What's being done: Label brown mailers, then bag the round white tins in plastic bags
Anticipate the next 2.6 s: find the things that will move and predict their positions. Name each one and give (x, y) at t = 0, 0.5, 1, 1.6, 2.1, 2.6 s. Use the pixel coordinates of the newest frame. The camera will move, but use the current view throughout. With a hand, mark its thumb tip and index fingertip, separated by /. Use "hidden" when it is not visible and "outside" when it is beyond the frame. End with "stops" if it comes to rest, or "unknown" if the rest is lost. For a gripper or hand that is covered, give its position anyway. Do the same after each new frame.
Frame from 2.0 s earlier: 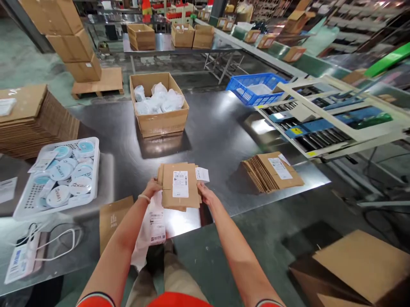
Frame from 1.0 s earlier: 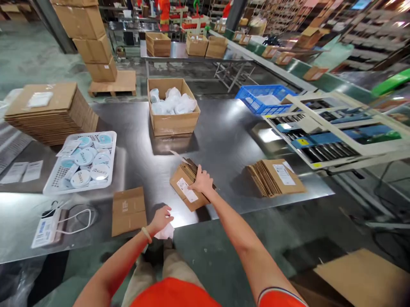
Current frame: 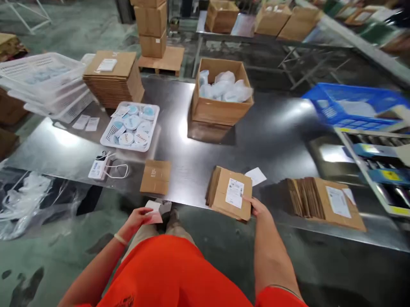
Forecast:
single flat brown mailer: (156, 177) (156, 177) (156, 177) (156, 177) (156, 177) (169, 173)
strip of white shipping labels: (153, 212) (147, 206) (146, 202) (154, 200) (152, 203) (146, 197)
white shipping label: hidden hidden hidden (158, 182) (159, 176) (170, 172)
left hand: (155, 216)/(153, 210) (144, 201)/(141, 195) (154, 208)/(151, 201) (158, 210)/(157, 209) (156, 211)/(152, 211) (147, 188)/(145, 180)

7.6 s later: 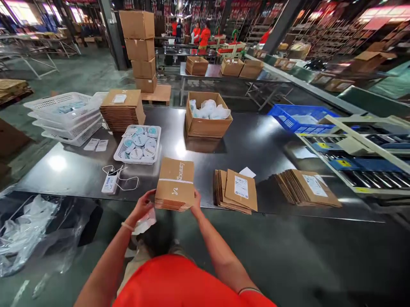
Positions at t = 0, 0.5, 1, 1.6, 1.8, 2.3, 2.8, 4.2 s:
strip of white shipping labels: (145, 222) (146, 209) (150, 209) (150, 213) (149, 212) (151, 207) (141, 212) hidden
white plastic strap: (176, 181) (178, 180) (168, 183) (172, 184) (171, 184) (170, 185) (167, 180) outside
left hand: (157, 201)/(156, 191) (160, 188)/(158, 187) (160, 190)/(161, 189) (161, 191)/(163, 189) (159, 189)/(162, 190) (163, 183)/(162, 189) (146, 190)/(143, 183) unknown
right hand: (186, 187)/(187, 193) (189, 170)/(188, 168) (166, 174)/(167, 171) (166, 174)/(168, 171) (166, 173)/(168, 171) (165, 173)/(166, 171) (178, 168)/(180, 165) outside

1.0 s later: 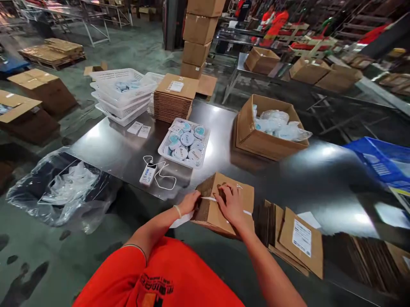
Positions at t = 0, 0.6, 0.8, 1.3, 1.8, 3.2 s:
strip of white shipping labels: (183, 219) (181, 223) (181, 222) (184, 217) (172, 217) hidden
white plastic strap: (210, 199) (209, 198) (209, 198) (207, 199) (216, 200) (24, 182)
left hand: (198, 202)/(199, 201) (197, 203)/(200, 202) (197, 201)/(200, 204) (203, 197)/(199, 201) (181, 196)/(179, 186) unknown
right hand: (217, 193)/(218, 189) (217, 192)/(218, 189) (217, 192)/(218, 189) (216, 192)/(216, 188) (237, 194)/(237, 189) (32, 203)/(40, 205)

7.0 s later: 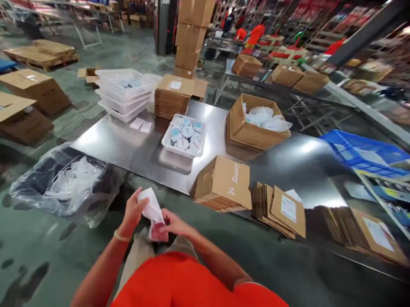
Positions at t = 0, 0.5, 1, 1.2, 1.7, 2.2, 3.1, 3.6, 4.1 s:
strip of white shipping labels: (152, 213) (196, 218) (222, 245) (218, 228) (228, 215) (220, 223) (224, 227) (223, 214) (219, 225)
flat brown mailer with logo: (232, 180) (232, 180) (232, 180) (232, 180) (232, 180) (232, 180) (249, 180) (315, 215) (315, 215)
white shipping label: hidden hidden hidden hidden (242, 185) (235, 180) (254, 178) (310, 210) (310, 210)
left hand: (151, 197)/(144, 186) (207, 213)/(193, 199) (234, 244)/(213, 218) (232, 234)/(221, 218) (239, 233)/(231, 225) (227, 227)/(218, 225) (234, 205)/(228, 199) (235, 212)/(218, 191) (231, 228)/(216, 211)
right hand: (157, 229)/(158, 220) (197, 227)/(194, 224) unknown

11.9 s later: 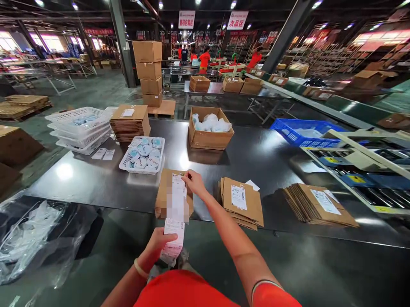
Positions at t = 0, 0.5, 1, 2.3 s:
strip of white shipping labels: (174, 234) (170, 248) (163, 232) (156, 239)
white shipping label: (178, 191) (175, 187) (196, 200) (196, 200)
left hand: (179, 237)/(180, 234) (167, 241)/(166, 249) (157, 205)/(156, 202) (157, 230)/(154, 220)
right hand: (184, 178)/(185, 180) (179, 178)/(179, 168) (165, 188)/(172, 174) (157, 230)/(157, 224)

